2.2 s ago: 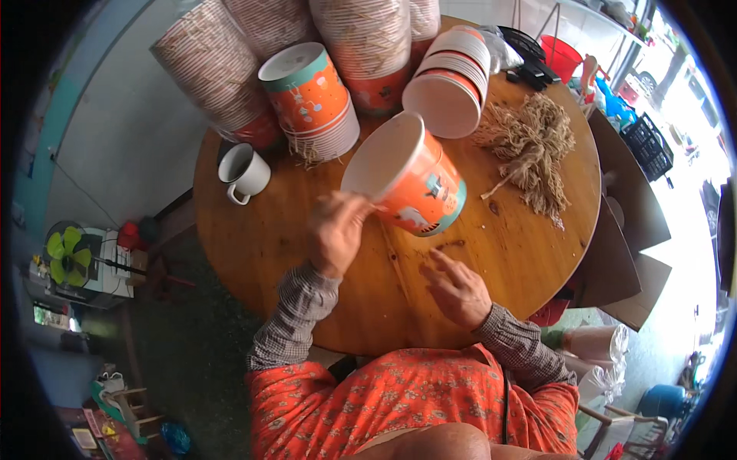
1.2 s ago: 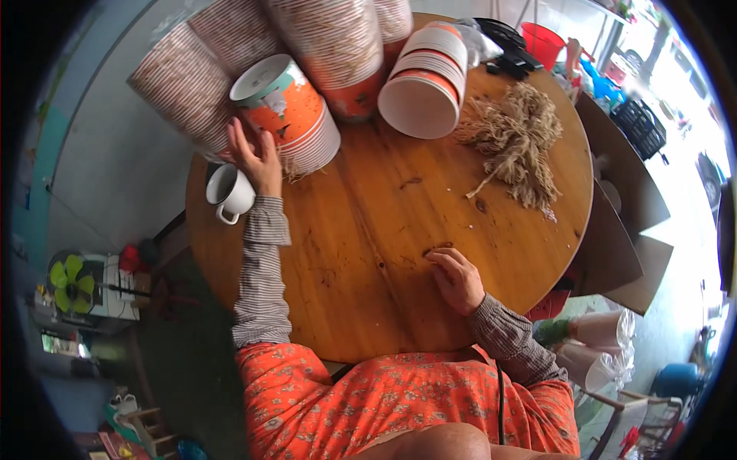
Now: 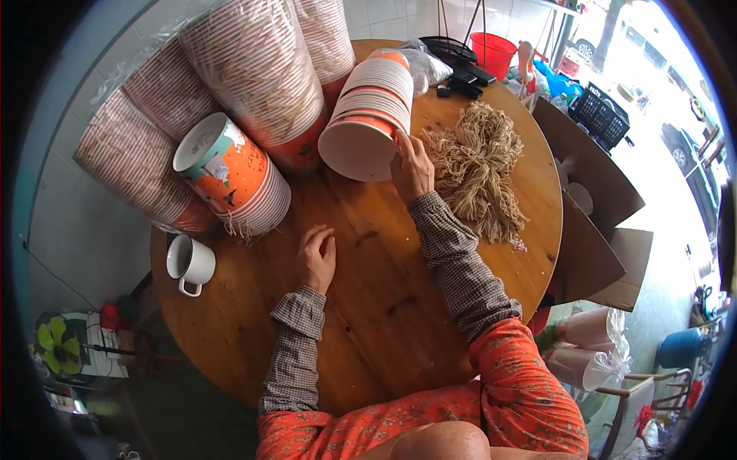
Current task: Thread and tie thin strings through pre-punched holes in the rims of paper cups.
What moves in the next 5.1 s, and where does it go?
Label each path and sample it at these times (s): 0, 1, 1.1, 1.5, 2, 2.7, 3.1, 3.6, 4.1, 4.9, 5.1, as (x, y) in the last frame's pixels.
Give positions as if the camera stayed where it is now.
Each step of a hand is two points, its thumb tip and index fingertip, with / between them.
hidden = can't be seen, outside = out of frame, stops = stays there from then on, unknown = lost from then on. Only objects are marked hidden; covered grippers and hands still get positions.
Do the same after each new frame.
orange printed paper cup: (359, 148) (287, 204) (292, 216) stops
thin jute string: hidden hidden hidden hidden hidden (435, 213) (407, 248) (399, 255) (396, 257) (394, 261) (392, 262)
left hand: (332, 239)/(329, 230) (275, 247)/(267, 232) (272, 259)/(256, 241) (283, 287)/(265, 265) (326, 287)/(321, 267) (341, 288)/(344, 276) (355, 294)/(359, 290) (353, 293)/(357, 296) (342, 286)/(351, 300) (346, 291)/(344, 290) (344, 292)/(342, 291)
right hand: (399, 153)/(401, 132) (446, 206)/(445, 200) (449, 207)/(449, 203) (454, 195)/(457, 189) (454, 191)/(457, 186) (393, 240)/(395, 237) (367, 275)/(368, 271) (368, 282)/(364, 278) (361, 286)/(364, 286) (360, 290)/(365, 287) (358, 292)/(364, 290)

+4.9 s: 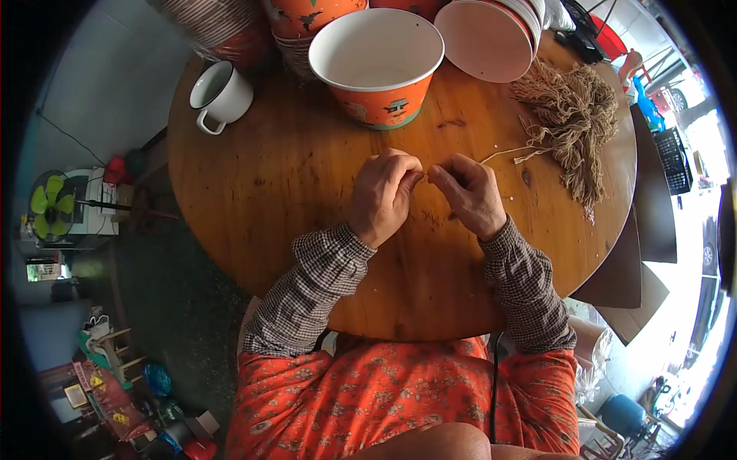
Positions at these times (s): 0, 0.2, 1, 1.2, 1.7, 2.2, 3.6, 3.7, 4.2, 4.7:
orange printed paper cup: (377, 66) (377, 66) (382, 62) (393, 96) (416, 110) (406, 110) (350, 129) (357, 123) (352, 131) (378, 123)
thin jute string: (486, 160) (485, 160) (504, 156) (508, 156) (508, 155) (506, 156) (491, 169) (491, 168) (530, 190) (462, 184)
left hand: (415, 170)/(415, 168) (414, 170)/(414, 167) (358, 111)/(356, 104) (394, 147)/(383, 142) (418, 171)/(411, 166) (420, 177)/(419, 169) (392, 173)/(401, 171) (388, 166)/(401, 168) (406, 157)/(408, 148) (447, 180)/(451, 173)
right hand: (431, 176)/(435, 176) (428, 177)/(434, 178) (446, 161)/(448, 163) (450, 168)/(453, 166) (442, 183)/(446, 176) (440, 178)/(446, 173) (416, 185)/(423, 174) (420, 177)/(426, 168) (442, 184)/(450, 164) (463, 168)/(471, 157)

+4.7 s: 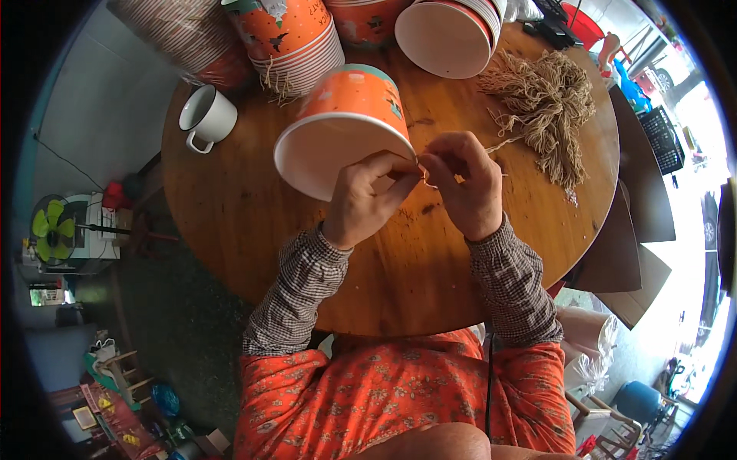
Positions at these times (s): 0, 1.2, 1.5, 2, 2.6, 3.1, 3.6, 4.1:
orange printed paper cup: (347, 129) (342, 145) (352, 148) (346, 146) (350, 146) (336, 149) (327, 149) (321, 151)
thin jute string: (425, 176) (416, 152) (425, 163) (417, 153) (425, 157) (411, 165) (401, 159) (407, 169)
left hand: (411, 173)/(414, 166) (399, 170)/(401, 152) (406, 180)/(407, 160) (375, 180)/(392, 165) (413, 189)/(421, 168) (407, 187)/(420, 176) (393, 173)/(402, 165) (400, 173)/(395, 164)
right hand: (424, 160)/(431, 148) (414, 175)/(412, 162) (436, 160)/(442, 151) (433, 163)/(437, 155) (416, 183)/(417, 169) (418, 172)/(414, 172) (410, 177)/(410, 161) (411, 179)/(414, 171)

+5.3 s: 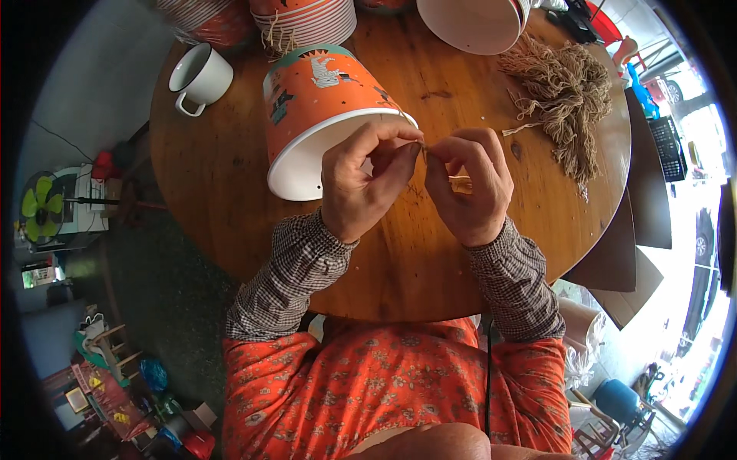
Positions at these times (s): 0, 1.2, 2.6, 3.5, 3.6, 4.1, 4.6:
left hand: (414, 148)/(414, 137) (417, 161)/(420, 150) (416, 154)/(418, 153) (417, 157)/(418, 150) (413, 155)/(411, 150) (404, 147)/(414, 153) (409, 143)/(418, 146)

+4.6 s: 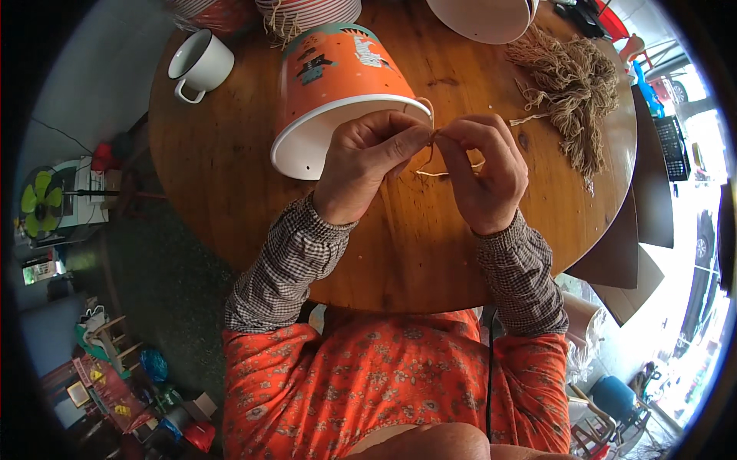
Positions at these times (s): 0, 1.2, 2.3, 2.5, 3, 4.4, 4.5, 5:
orange printed paper cup: (346, 94) (354, 94) (323, 78) (340, 101) (350, 94) (413, 62) stops
thin jute string: (432, 147) (438, 131) (494, 120) (486, 103) (428, 127) (335, 47) (335, 44) (433, 108)
left hand: (416, 129)/(425, 133) (431, 149)/(432, 133) (375, 92)/(374, 83) (327, 67)/(326, 57) (257, 50)/(251, 48) (448, 144)/(443, 141) (447, 144)/(439, 144) (453, 149)/(437, 145)
right hand: (442, 139)/(446, 130) (448, 134)/(447, 126) (603, 180)/(589, 168) (604, 172)/(587, 148) (568, 166)/(568, 158) (460, 150)/(452, 128) (460, 149)/(454, 134) (475, 144)/(474, 138)

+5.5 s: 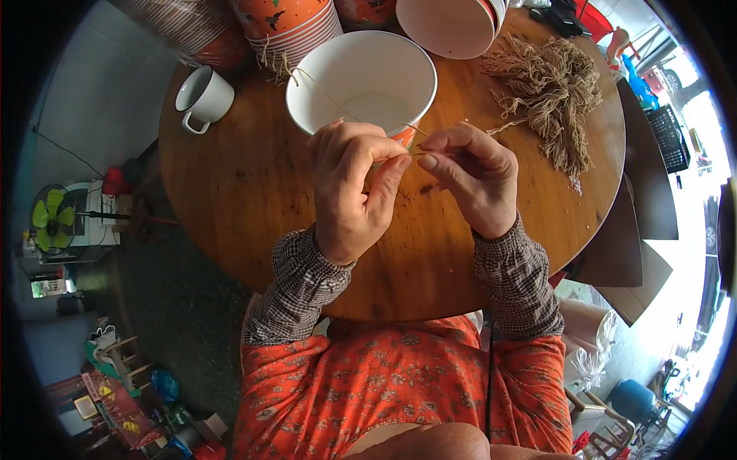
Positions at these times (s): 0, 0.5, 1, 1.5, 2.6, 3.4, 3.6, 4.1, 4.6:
orange printed paper cup: (362, 90) (380, 103) (372, 106) (380, 106) (357, 108) (362, 117) stops
thin jute string: (405, 124) (446, 85) (403, 70) (412, 79) (388, 102) (432, 103) (435, 106) (444, 103) (388, 101)
left hand: (405, 155)/(396, 151) (416, 152)/(413, 128) (367, 148)/(375, 125) (366, 156)/(379, 135) (385, 137)/(399, 120) (423, 137)/(423, 144) (426, 139)/(426, 130) (442, 158)/(440, 153) (458, 156)/(458, 148)
right hand: (426, 157)/(427, 142) (514, 95)/(514, 89) (424, 147)/(425, 140) (439, 137)/(427, 138) (416, 147)/(420, 141) (448, 130)/(449, 113) (455, 131)/(461, 119) (472, 122)/(481, 105) (462, 130)/(467, 120)

